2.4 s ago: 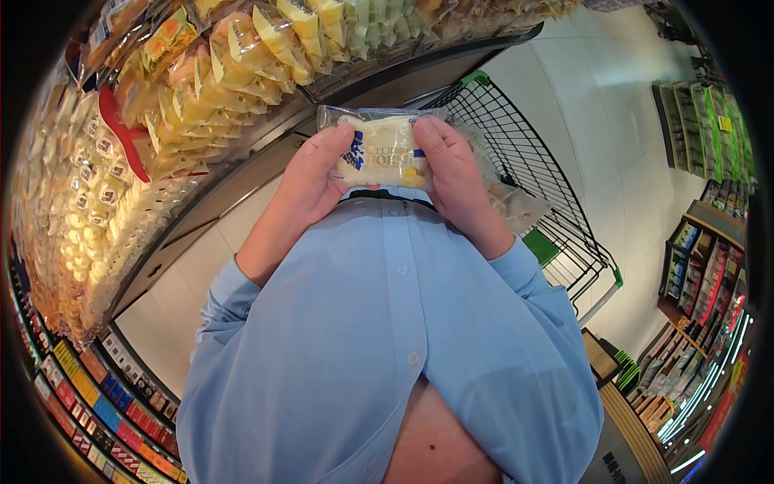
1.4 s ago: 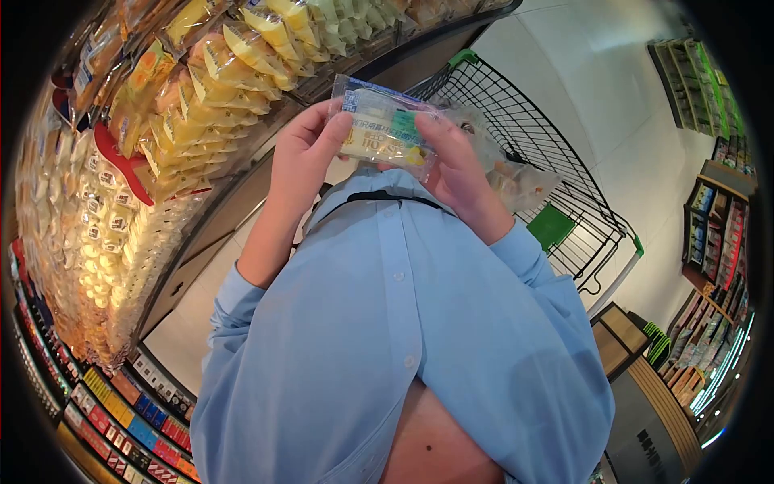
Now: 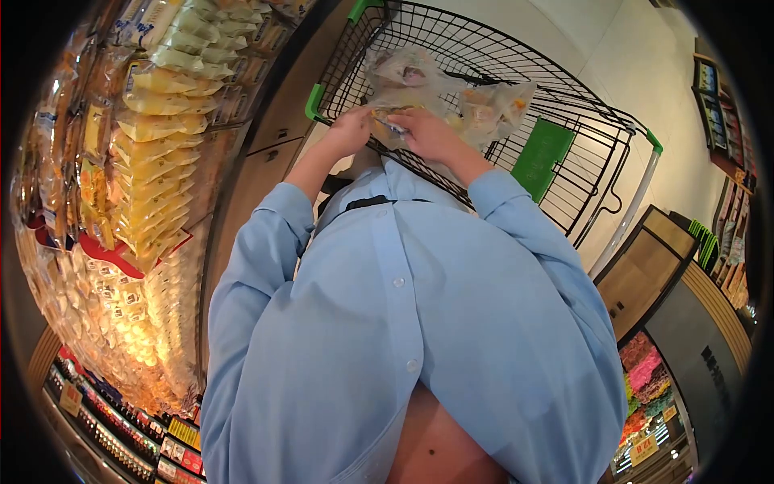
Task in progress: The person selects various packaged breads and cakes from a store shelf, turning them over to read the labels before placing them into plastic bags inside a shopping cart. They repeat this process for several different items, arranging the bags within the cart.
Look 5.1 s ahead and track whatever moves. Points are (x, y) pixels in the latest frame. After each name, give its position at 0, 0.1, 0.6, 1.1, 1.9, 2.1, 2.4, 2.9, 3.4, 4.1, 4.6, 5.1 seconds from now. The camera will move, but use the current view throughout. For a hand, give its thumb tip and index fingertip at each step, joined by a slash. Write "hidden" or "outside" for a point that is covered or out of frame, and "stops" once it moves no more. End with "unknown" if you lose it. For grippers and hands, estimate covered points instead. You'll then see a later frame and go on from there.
orange-edged bread packet: hidden hidden hidden hidden (55, 116) (55, 116) (55, 116) (50, 129) (55, 121) (124, 185) (145, 203) (154, 198)
clear plastic bag for long breads: (417, 131) (414, 132) (395, 123) (382, 117) (311, 153) (270, 172) hidden hidden hidden hidden hidden hidden
left hand: (366, 124)/(370, 107) (365, 127)/(368, 110) (355, 131)/(352, 114) (353, 138)/(352, 118) (108, 118)/(103, 96) (66, 156)/(57, 147) (57, 182)/(55, 172) (47, 193)/(48, 172) (50, 187)/(49, 169) (86, 290)/(85, 241) (107, 250)/(110, 218) (106, 253)/(119, 205)
right hand: (405, 135)/(392, 117) (403, 129)/(394, 113) (422, 143)/(423, 119) (391, 134)/(390, 119) (236, 109)/(265, 123) (204, 131)/(239, 144) (191, 158)/(228, 165) (166, 201)/(196, 201) (172, 176)/(195, 181) (113, 161)/(135, 167) (134, 211)/(148, 197) (141, 189)/(157, 202)

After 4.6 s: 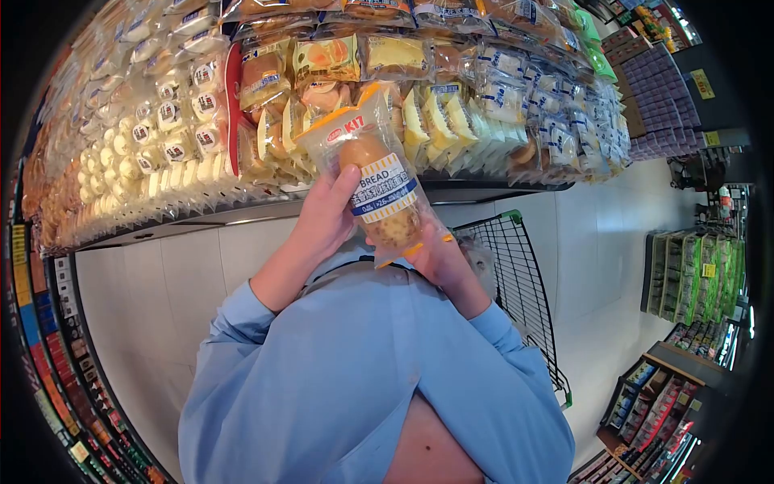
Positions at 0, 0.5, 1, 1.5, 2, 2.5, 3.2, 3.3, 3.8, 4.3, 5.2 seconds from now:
orange-edged bread packet: (375, 179) (384, 190) (388, 183) (411, 192) (473, 224) (494, 306) (475, 324) (477, 317) (460, 300) (456, 289) (443, 281)
clear plastic bag for long breads: hidden hidden hidden hidden hidden (477, 290) (474, 296) (472, 293) (474, 296) (475, 285) (460, 275)
left hand: (352, 166)/(367, 148) (352, 170)/(378, 154) (393, 191)/(391, 157) (425, 200)/(404, 160) (481, 235)/(483, 189) (460, 282)/(465, 272) (465, 273)/(456, 269) (465, 270)/(457, 267) (462, 279)/(460, 276) (460, 277)/(460, 276) (453, 267)/(452, 267)
right hand: (431, 216)/(397, 191) (444, 213)/(398, 206) (432, 203)/(402, 194) (429, 231)/(414, 208) (475, 258)/(479, 223) (503, 315)/(497, 306) (484, 331)/(474, 327) (491, 327)/(482, 323) (470, 292)/(461, 291) (470, 284)/(463, 281) (466, 274)/(459, 272)

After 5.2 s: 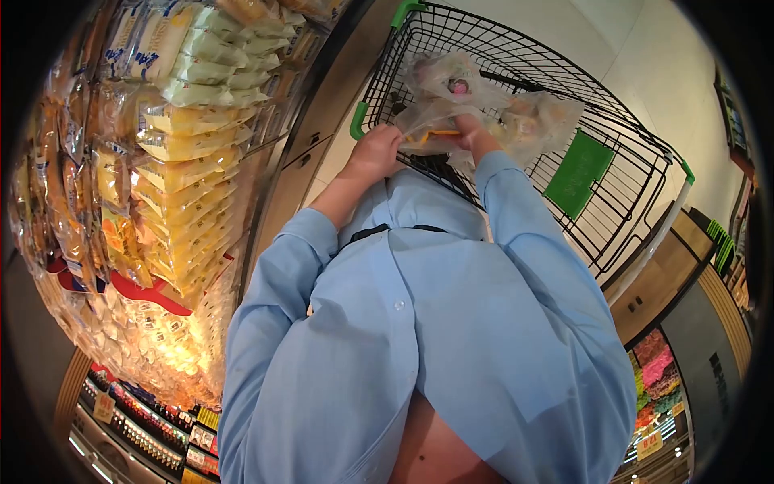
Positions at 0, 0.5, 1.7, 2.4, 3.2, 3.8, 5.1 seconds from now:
orange-edged bread packet: (69, 301) (69, 301) (69, 301) (73, 281) (75, 300) (108, 373) (154, 325)
clear plastic bag for long breads: (426, 128) (435, 133) (352, 234) (264, 345) hidden hidden hidden
left hand: (398, 140)/(397, 139) (394, 122)/(390, 125) (138, 265)/(125, 243) (97, 300)/(91, 299) (101, 309)/(90, 300) (136, 401)/(115, 376) (145, 326)/(157, 283)
right hand: (443, 109)/(438, 111) (466, 147)/(477, 138) (293, 178)/(304, 177) (109, 300)/(110, 289) (104, 283)/(112, 279) (102, 337)/(112, 321) (122, 279)/(120, 254)

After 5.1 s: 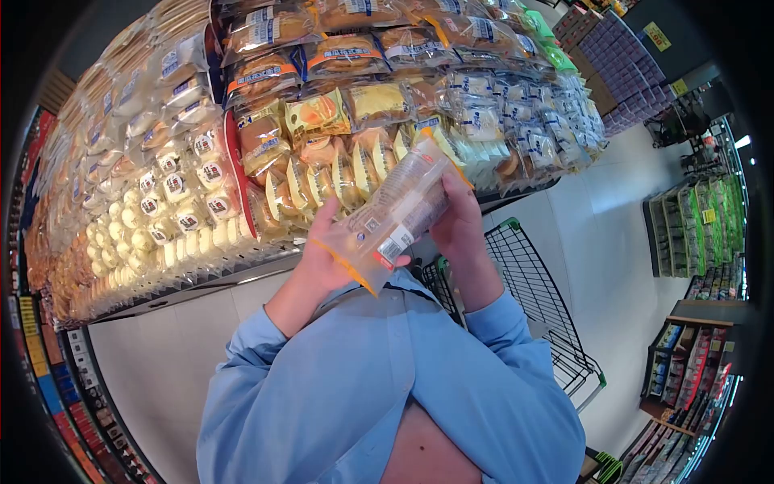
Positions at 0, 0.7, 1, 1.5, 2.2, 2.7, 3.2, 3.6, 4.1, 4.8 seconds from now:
orange-edged bread packet: (394, 212) (531, 262) (547, 292) (527, 322) (486, 305) (480, 302) (476, 303) (479, 301) (485, 302) (485, 308)
left hand: (332, 192)/(395, 198) (484, 247)/(484, 242) (524, 271)/(522, 268) (467, 311)/(474, 304) (464, 309)/(458, 305) (463, 300)/(466, 294) (457, 273)/(455, 269) (463, 269)/(458, 268) stops
right hand: (451, 177)/(430, 161) (572, 288)/(537, 255) (554, 309)/(541, 287) (522, 325)/(517, 320) (489, 298)/(487, 297) (470, 303)/(474, 305) (476, 319)/(473, 323) (476, 313)/(467, 315) (487, 306)/(479, 310) (501, 329)/(494, 332)

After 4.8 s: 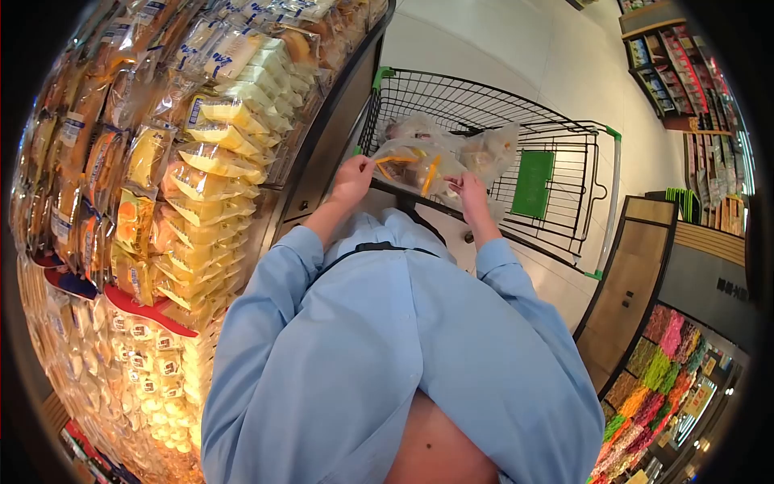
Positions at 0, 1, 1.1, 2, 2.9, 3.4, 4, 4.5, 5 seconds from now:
orange-edged bread packet: (394, 166) (484, 115) (491, 104) hidden hidden hidden hidden hidden hidden
orange-edged bread packet: (421, 175) (499, 130) (506, 118) hidden hidden hidden hidden hidden hidden
clear plastic bag for long breads: (411, 168) (439, 139) (445, 128) (458, 148) (456, 162) (467, 158) (449, 147) (449, 150) (444, 155)
plastic bag of pink and brown pastries: (411, 129) (411, 129) (411, 129) (411, 129) (413, 144) (404, 143) (396, 121) (399, 139) (392, 145)
left hand: (374, 164)/(370, 166) (473, 90)/(467, 95) (477, 84)/(472, 88) (491, 148)/(486, 150) (428, 142)/(426, 127) (432, 143)/(427, 136) (416, 104)/(412, 104) (423, 121)/(414, 120) (462, 179)/(457, 178)
right hand: (463, 173)/(459, 183) (522, 137)/(519, 143) (529, 124)/(525, 129) (501, 127)/(504, 138) (506, 141)/(502, 136) (521, 135)/(517, 126) (487, 120)/(478, 114) (490, 133)/(483, 132) (513, 182)/(512, 189)

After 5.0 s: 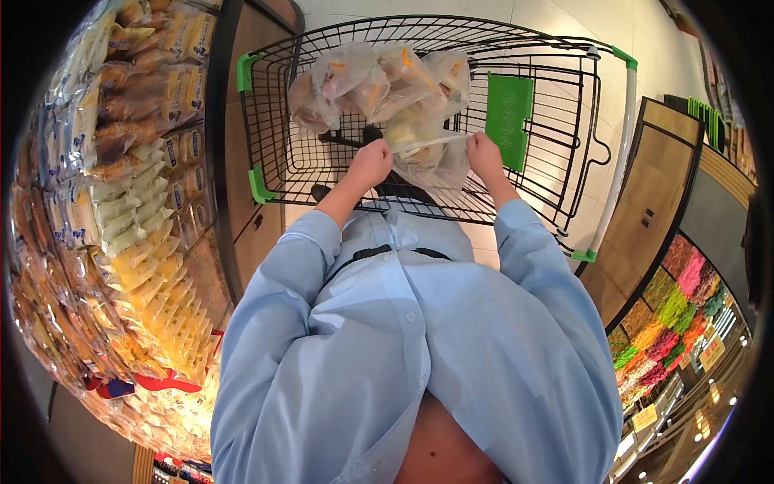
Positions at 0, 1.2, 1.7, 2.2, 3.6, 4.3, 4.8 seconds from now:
plastic bag of pale round cakes: (426, 150) (449, 138) (449, 138) (449, 138) hidden hidden hidden
black wire shopping cart with green trim: (441, 123) (441, 123) (441, 123) (430, 136) (361, 132) (346, 191) (328, 236)
left hand: (391, 156)/(385, 155) (317, 231)/(309, 205) (324, 261)/(317, 236) (349, 285)/(327, 271) (460, 349)/(460, 345) (402, 381)/(400, 377) (417, 381)/(416, 376)
right hand: (470, 137)/(472, 142) (396, 232)/(401, 211) (401, 253)/(407, 238) (405, 259)/(394, 241) (397, 235)/(393, 225) (359, 285)/(363, 280) (345, 322)/(350, 319)

